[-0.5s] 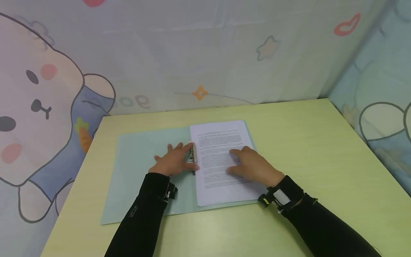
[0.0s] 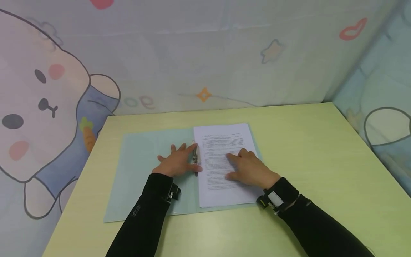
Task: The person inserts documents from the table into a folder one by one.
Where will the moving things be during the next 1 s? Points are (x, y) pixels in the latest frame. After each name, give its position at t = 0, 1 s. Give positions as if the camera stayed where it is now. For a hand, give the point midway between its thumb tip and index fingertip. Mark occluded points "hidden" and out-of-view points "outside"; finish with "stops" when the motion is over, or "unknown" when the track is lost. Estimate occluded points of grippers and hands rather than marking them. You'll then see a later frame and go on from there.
left hand: (205, 153) (203, 140)

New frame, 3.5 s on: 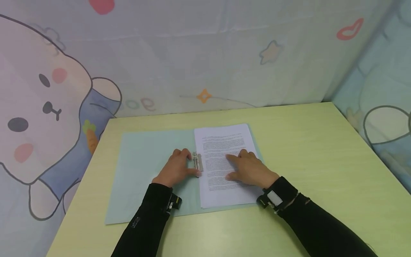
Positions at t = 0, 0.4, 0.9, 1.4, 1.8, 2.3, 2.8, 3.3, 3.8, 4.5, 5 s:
printed white document sheet: (228, 164) (228, 164) (228, 164) (228, 164) (235, 162) (250, 160) (249, 161) (249, 161) (221, 165) hidden hidden
light blue folder with metal clip: (191, 170) (191, 170) (191, 170) (191, 170) (198, 167) (211, 166) (211, 166) (210, 165) (197, 165) (218, 164) (223, 164)
left hand: (202, 164) (202, 165) (202, 166) (204, 164) (210, 158) (192, 167) (158, 170) (144, 159) (181, 156) (206, 166) (211, 167)
right hand: (231, 164) (232, 164) (232, 164) (233, 163) (238, 161) (256, 160) (267, 166) (266, 169) (244, 174) (261, 153) (251, 166)

